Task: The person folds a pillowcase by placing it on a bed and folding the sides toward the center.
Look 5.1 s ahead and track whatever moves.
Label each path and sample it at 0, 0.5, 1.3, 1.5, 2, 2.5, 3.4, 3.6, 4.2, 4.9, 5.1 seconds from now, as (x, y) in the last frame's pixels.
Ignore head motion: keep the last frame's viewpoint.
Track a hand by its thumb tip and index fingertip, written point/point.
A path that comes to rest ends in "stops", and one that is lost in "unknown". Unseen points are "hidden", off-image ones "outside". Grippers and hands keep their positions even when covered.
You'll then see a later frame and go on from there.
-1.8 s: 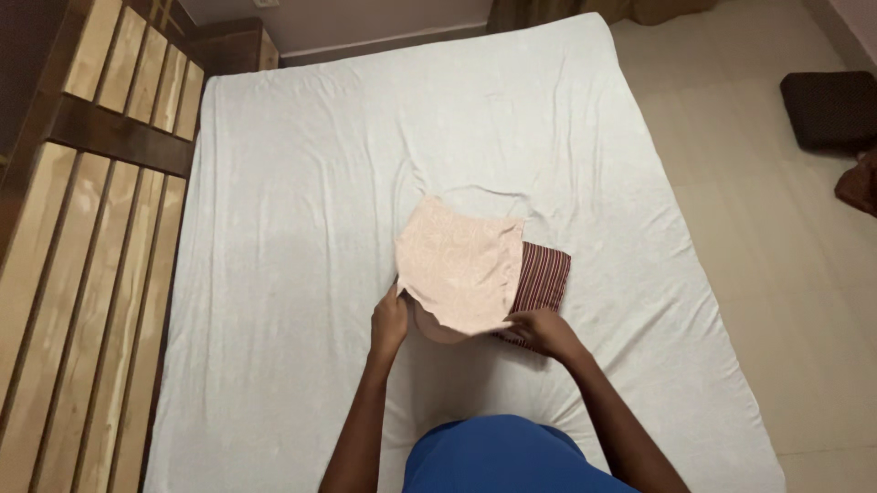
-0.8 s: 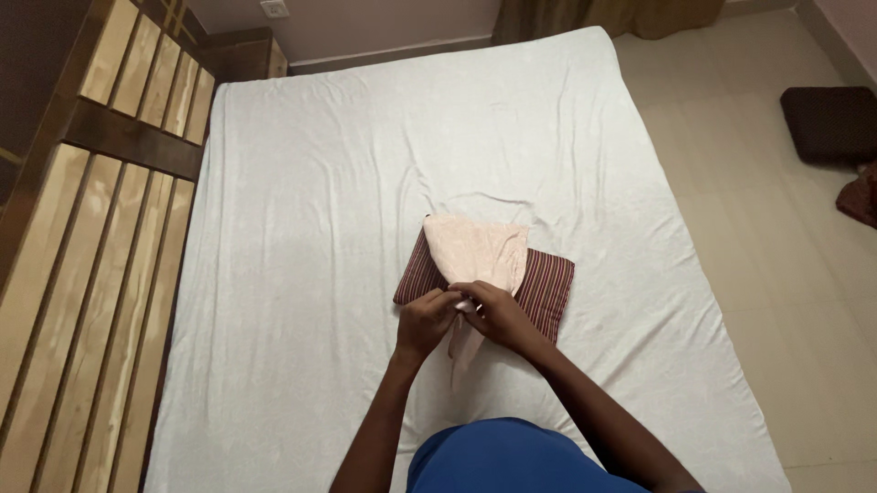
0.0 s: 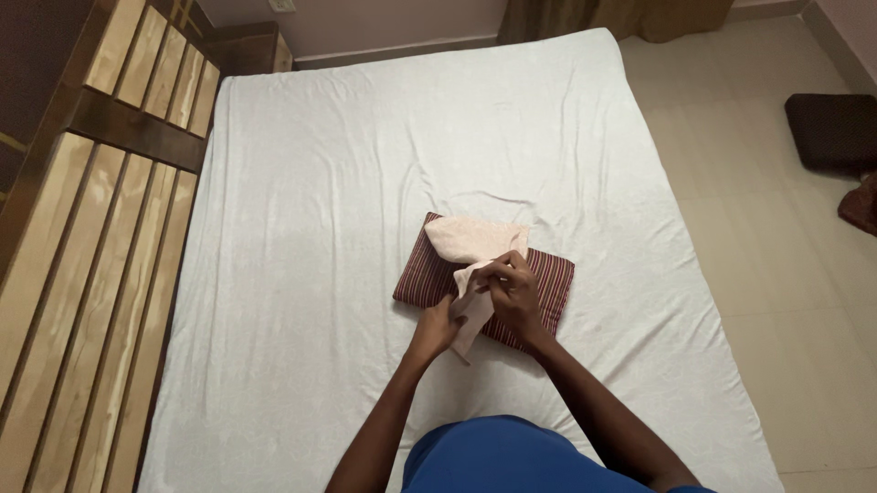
light pink pillowcase: (474, 257) (471, 258) (466, 267) (466, 270) (469, 271) (471, 276) (452, 237) (479, 176) (468, 255) (470, 240) (470, 242)
left hand: (465, 317)/(456, 299) (422, 290)/(423, 279) (438, 290)/(439, 278) (455, 296)/(452, 286) (456, 308)/(448, 295) (408, 294)/(420, 290) (405, 203)/(401, 186) (388, 191)/(388, 173) (420, 306)/(429, 291) (415, 278)/(422, 260) (420, 279)/(426, 263)
right hand: (489, 273)/(478, 275) (518, 260)/(516, 251) (487, 317)/(485, 299) (488, 339)/(481, 303) (501, 300)/(507, 294) (524, 272)/(517, 267) (540, 191)/(532, 180) (565, 192)/(558, 181) (524, 299)/(523, 299) (532, 268)/(540, 273) (536, 269)/(537, 269)

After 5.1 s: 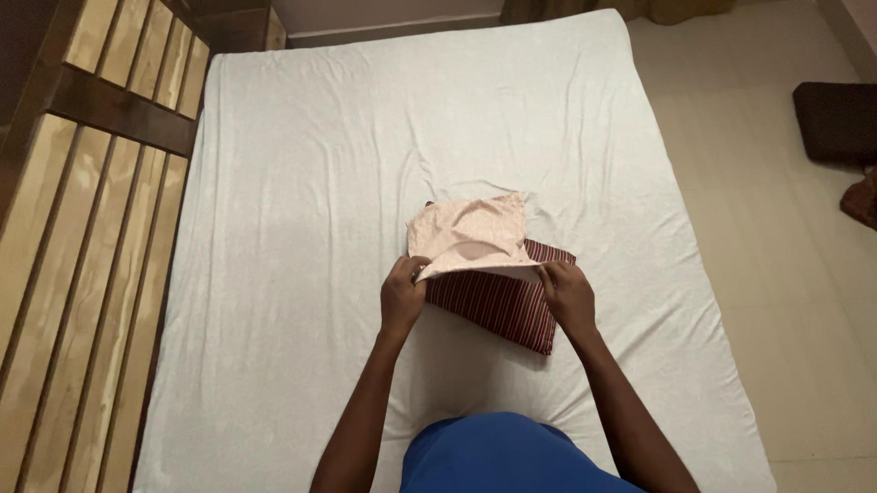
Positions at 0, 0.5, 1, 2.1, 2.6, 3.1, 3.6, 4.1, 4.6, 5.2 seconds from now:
light pink pillowcase: (471, 238) (472, 239) (472, 246) (461, 253) (464, 254) (464, 264) (470, 268) (476, 295) (488, 206) (467, 256)
left hand: (419, 277)/(426, 260) (419, 273)/(425, 256) (417, 268)/(425, 251) (476, 294)/(453, 284) (474, 296)/(459, 272) (484, 305)/(450, 262) (401, 277)/(400, 277) (384, 268)/(376, 258) (322, 216)/(320, 183) (389, 286)/(404, 276)
right hand: (539, 268)/(541, 267) (533, 266)/(535, 259) (527, 282)/(537, 289) (492, 258)/(476, 231) (509, 245)/(491, 223) (491, 261)/(472, 244) (559, 241)/(540, 220) (621, 218)/(609, 189) (655, 211)/(662, 173) (547, 306)/(541, 301)

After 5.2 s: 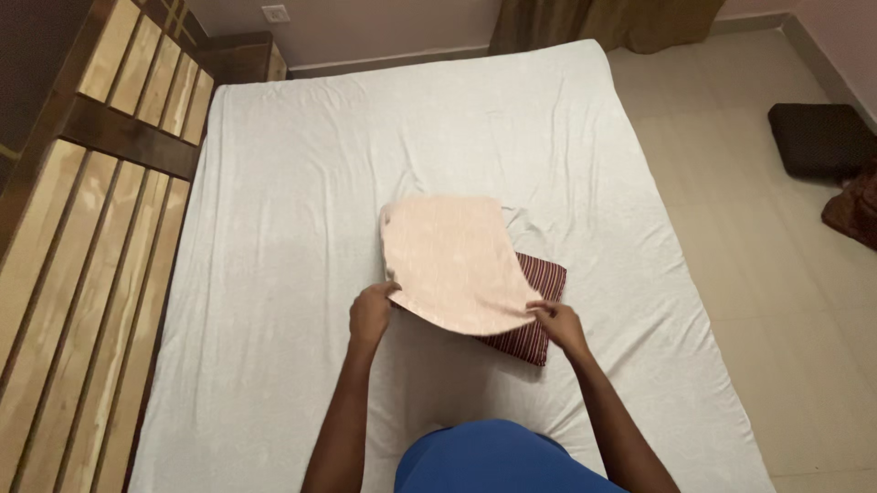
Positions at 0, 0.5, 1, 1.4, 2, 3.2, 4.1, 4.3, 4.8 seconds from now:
light pink pillowcase: (458, 264) (454, 257) (453, 260) (452, 254) (449, 260) (462, 324) (455, 214) (462, 250) (465, 269)
left hand: (382, 294)/(397, 284) (443, 298)/(459, 287) (450, 295)/(443, 292) (468, 314)/(452, 281) (449, 285)/(450, 284) (417, 336)/(418, 332) (361, 274)/(374, 249) (379, 299)/(392, 278) (405, 295)/(420, 269)
right hand: (538, 313)/(531, 308) (467, 315)/(464, 278) (468, 295)/(461, 290) (470, 281)/(459, 271) (486, 263)/(484, 265) (508, 286)/(498, 278) (553, 243)/(548, 239) (535, 294)/(534, 287) (485, 296)/(484, 282)

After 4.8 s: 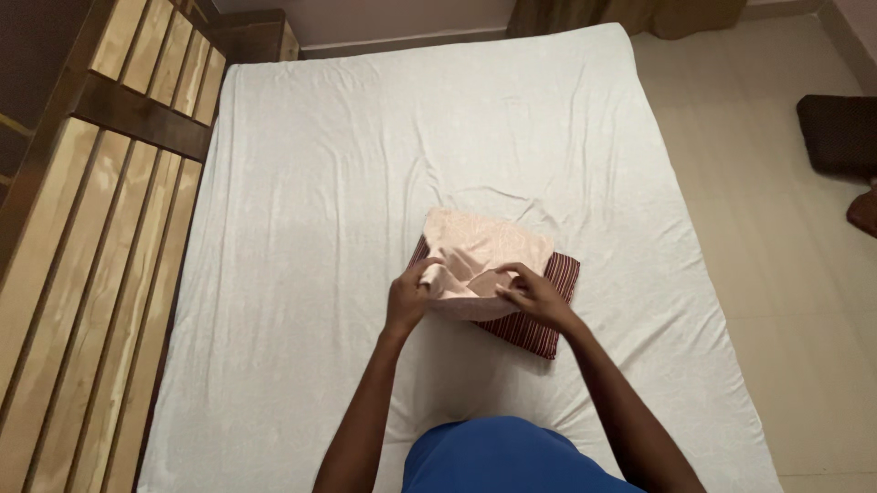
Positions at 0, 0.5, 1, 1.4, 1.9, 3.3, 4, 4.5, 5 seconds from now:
light pink pillowcase: (480, 262) (490, 261) (480, 256) (472, 276) (472, 281) (468, 235) (469, 261) (475, 279) (463, 279)
left hand: (419, 286)/(435, 260) (468, 283)/(477, 272) (469, 307)/(463, 289) (420, 287)/(425, 280) (451, 281)/(458, 266) (414, 240)/(421, 223) (480, 279)/(486, 271) (474, 283)/(476, 272) (468, 285)/(463, 265)
right hand: (500, 290)/(499, 275) (473, 288)/(464, 271) (484, 271)/(474, 269) (514, 244)/(504, 237) (470, 299)/(471, 250) (520, 276)/(525, 271) (481, 289)/(475, 269) (490, 267)/(489, 252) (489, 271)/(489, 264)

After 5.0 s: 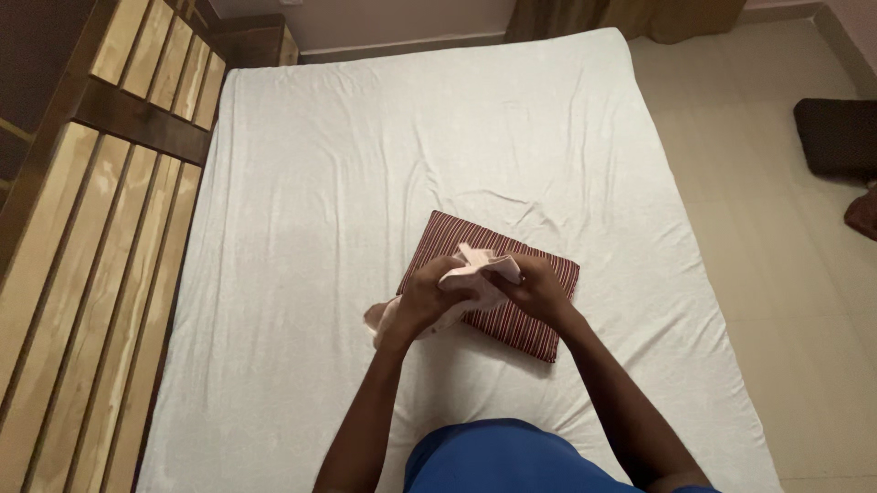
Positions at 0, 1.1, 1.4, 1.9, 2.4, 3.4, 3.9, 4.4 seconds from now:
light pink pillowcase: (463, 285) (487, 288) (481, 280) (488, 328) (472, 179) (491, 270) (492, 258) (480, 253)
left hand: (468, 291)/(462, 271) (374, 248)/(377, 249) (371, 261)/(381, 265) (404, 349)/(408, 310) (375, 215)/(382, 202) (428, 345)/(428, 347) (456, 346)/(460, 339) (484, 317)/(488, 312)
right hand: (489, 276)/(488, 269) (591, 208)/(580, 212) (583, 231)/(575, 243) (563, 330)/(566, 306) (601, 186)/(610, 188) (557, 334)/(555, 325) (542, 329)/(543, 320) (536, 324)/(525, 312)

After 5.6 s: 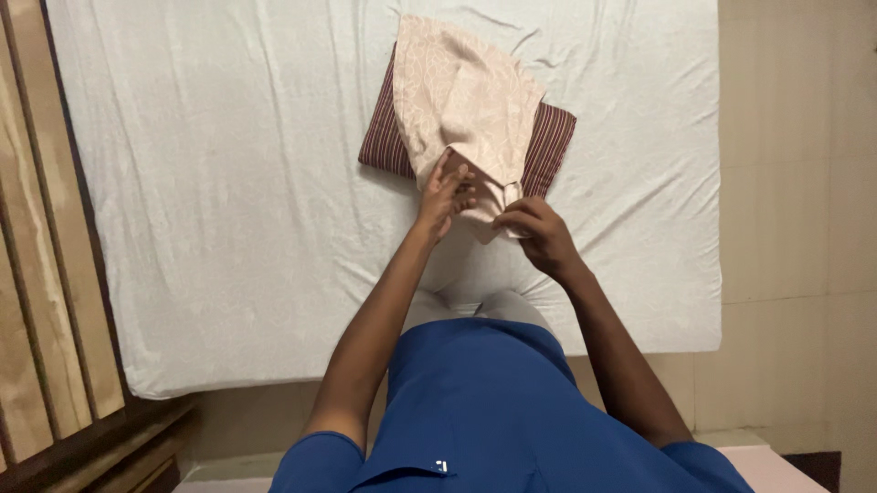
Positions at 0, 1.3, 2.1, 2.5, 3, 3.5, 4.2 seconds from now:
light pink pillowcase: (465, 120) (497, 162) (528, 163) (503, 171) (498, 184) (468, 168) (461, 108)
left hand: (466, 169)/(454, 149) (546, 214)/(547, 205) (519, 229)/(520, 207) (493, 193)/(496, 175) (444, 177)/(450, 150) (451, 188)/(457, 161) (430, 159)/(429, 127)
right hand: (511, 228)/(498, 222) (524, 185)/(520, 177) (530, 171)/(526, 150) (513, 153)/(513, 128) (530, 181)/(526, 141) (529, 182)/(538, 137) (528, 141)/(530, 97)

